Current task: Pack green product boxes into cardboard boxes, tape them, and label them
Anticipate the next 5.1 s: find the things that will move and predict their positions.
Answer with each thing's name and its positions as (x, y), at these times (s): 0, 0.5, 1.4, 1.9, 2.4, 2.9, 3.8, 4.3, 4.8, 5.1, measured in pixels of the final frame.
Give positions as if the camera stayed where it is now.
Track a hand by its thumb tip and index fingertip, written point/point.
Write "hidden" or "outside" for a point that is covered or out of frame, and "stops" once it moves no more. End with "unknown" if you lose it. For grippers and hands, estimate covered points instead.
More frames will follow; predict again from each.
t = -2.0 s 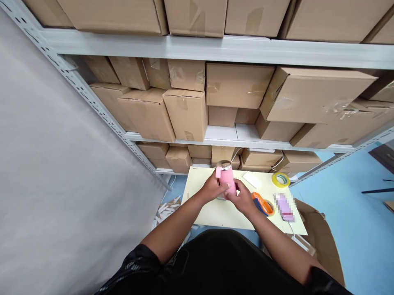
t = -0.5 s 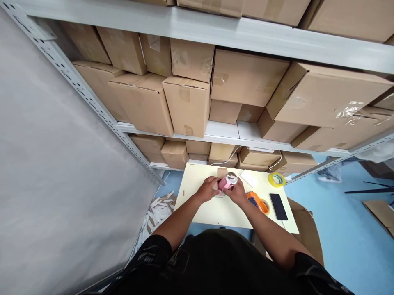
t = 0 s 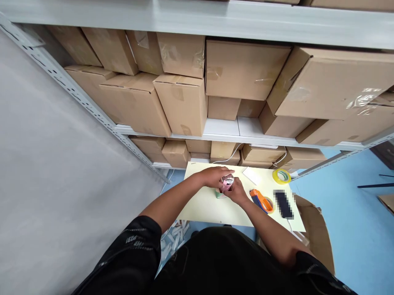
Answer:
green and white product box: (220, 192) (221, 192) (222, 189) (222, 188) (223, 188) (223, 188) (222, 189) (206, 179) (196, 165) (198, 164)
left hand: (223, 188)/(234, 174) (220, 192)/(229, 186) (219, 193)/(221, 187) (218, 178)/(220, 166) (220, 190)/(223, 191) (221, 192)/(224, 190) (217, 199)/(214, 184) unknown
right hand: (224, 190)/(226, 184) (223, 195)/(226, 181) (225, 197)/(225, 187) (224, 192)/(225, 188) (224, 194)/(227, 187) (225, 193)/(227, 187) (227, 199)/(227, 187) (211, 188)/(210, 177) (201, 174)/(202, 165) (212, 186)/(212, 180)

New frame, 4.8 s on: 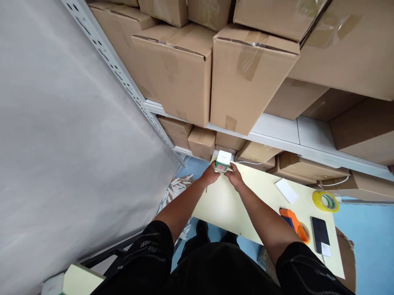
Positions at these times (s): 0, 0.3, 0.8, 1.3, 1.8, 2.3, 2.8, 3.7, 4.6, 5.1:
left hand: (219, 174)/(218, 163) (212, 190)/(210, 184) (223, 240)/(220, 233) outside outside outside unknown
right hand: (226, 173)/(228, 162) (236, 190)/(236, 183) (248, 214)/(245, 212) (228, 249)/(224, 242) outside outside outside unknown

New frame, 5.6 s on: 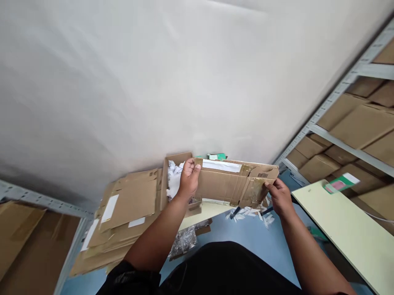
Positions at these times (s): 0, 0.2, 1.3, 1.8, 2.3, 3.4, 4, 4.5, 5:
cardboard shipping box: (234, 183) (283, 191) (380, 199) (383, 206) (378, 213) (371, 221) (368, 222) (366, 223) (373, 223)
left hand: (200, 164)/(198, 161) (252, 170)/(249, 163) (338, 184)/(339, 178) (346, 191)/(343, 187) (354, 198)/(338, 196) (350, 211)/(356, 204) (345, 211)/(345, 203) (344, 206)/(347, 204) (349, 209)/(354, 211)
right hand: (266, 182)/(266, 178) (320, 196)/(316, 192) outside outside outside (385, 241)/(389, 239) outside/(383, 236) (393, 245)/outside (391, 280)/outside

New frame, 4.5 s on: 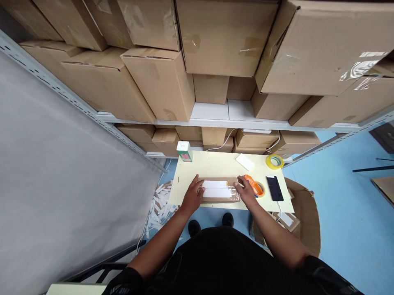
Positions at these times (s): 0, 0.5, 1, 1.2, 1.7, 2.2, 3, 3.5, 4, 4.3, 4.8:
cardboard shipping box: (219, 190) (221, 187) (225, 184) (223, 180) (223, 178) (220, 175) (221, 176) (223, 176) (223, 187) (220, 190) (215, 188)
orange and blue tape dispenser: (254, 187) (252, 186) (252, 182) (257, 177) (254, 169) (237, 168) (232, 169) (233, 167) (228, 174) (223, 179) (224, 180)
left hand: (203, 188)/(204, 181) (206, 189)/(210, 185) (211, 197)/(214, 181) (211, 191)/(215, 178) (213, 188)/(215, 176) (214, 184)/(216, 173) (207, 180)/(203, 170) (208, 185)/(207, 183) (210, 197)/(207, 194) (208, 196)/(205, 194) (206, 178)/(209, 176)
right hand: (237, 183)/(239, 178) (250, 189)/(253, 185) (252, 188)/(256, 182) (255, 180)/(260, 176) (263, 168)/(260, 168) (239, 171)/(240, 162) (235, 173)/(233, 163) (236, 170)/(235, 161) (232, 179)/(228, 167) (229, 186)/(224, 170) (231, 187)/(226, 172)

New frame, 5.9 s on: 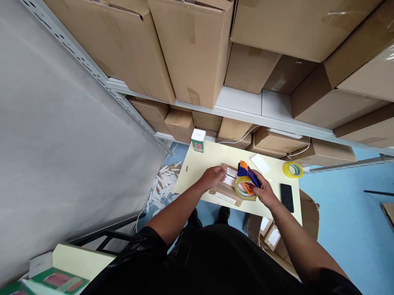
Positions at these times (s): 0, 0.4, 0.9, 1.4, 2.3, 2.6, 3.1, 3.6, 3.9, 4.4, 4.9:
cardboard shipping box: (227, 185) (226, 187) (226, 188) (228, 188) (230, 189) (230, 189) (230, 189) (236, 188) (239, 188) (236, 185) (236, 185)
orange and blue tape dispenser: (247, 180) (241, 180) (238, 179) (240, 181) (239, 183) (239, 183) (239, 180) (255, 186) (262, 191) (276, 194) (268, 194)
left hand: (228, 168)/(226, 176) (230, 171)/(229, 175) (226, 175)/(228, 175) (227, 177)/(228, 177) (217, 172)/(216, 176) (220, 176)/(218, 175) (227, 195)/(234, 168) (224, 194)/(233, 170) (226, 195)/(235, 171) (219, 193)/(228, 170) (219, 193)/(227, 169)
right hand: (250, 186)/(249, 170) (247, 189)/(242, 171) (243, 187)/(240, 170) (249, 192)/(244, 172) (249, 194)/(242, 174) (246, 192)/(242, 174) (248, 189)/(245, 172) (263, 196)/(259, 177) (271, 202)/(264, 182) (280, 205)/(278, 186) (270, 199)/(268, 185)

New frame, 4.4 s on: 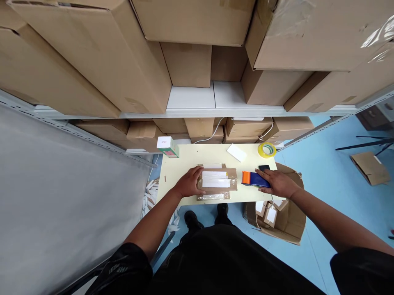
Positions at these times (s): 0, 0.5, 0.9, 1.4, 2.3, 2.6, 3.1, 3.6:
cardboard shipping box: (217, 181) (218, 181) (217, 181) (217, 180) (211, 169) (211, 175) (213, 173) (214, 182)
orange and blue tape dispenser: (255, 179) (249, 180) (250, 188) (245, 177) stops
left hand: (203, 194)/(205, 169) (203, 194)/(205, 168) (202, 194)/(203, 168) (205, 192)/(199, 167) (196, 191)/(192, 178) (194, 190)/(192, 184) (196, 177)/(196, 171) (202, 189)/(195, 185)
right hand: (260, 188)/(256, 170) (251, 185)/(248, 171) (245, 185)/(247, 180) (242, 186)/(243, 177) (228, 189)/(229, 181) (230, 191)/(230, 186) (227, 177)/(228, 170) (237, 183)/(234, 185)

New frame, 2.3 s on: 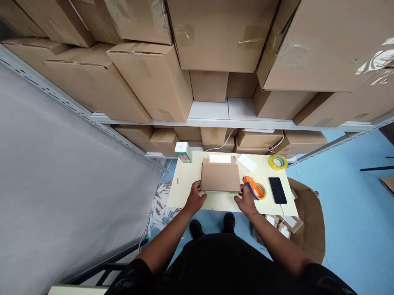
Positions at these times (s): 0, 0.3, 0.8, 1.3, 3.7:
cardboard shipping box: (220, 175) (220, 181) (222, 179) (222, 188) (171, 243)
left hand: (205, 194)/(202, 182) (203, 194)/(202, 188) (206, 181)/(206, 176) (211, 193)/(204, 189) outside/(157, 281)
right hand: (236, 196)/(238, 189) (238, 199)/(238, 194) (236, 185)/(237, 178) (246, 191)/(242, 193) (195, 216)/(203, 221)

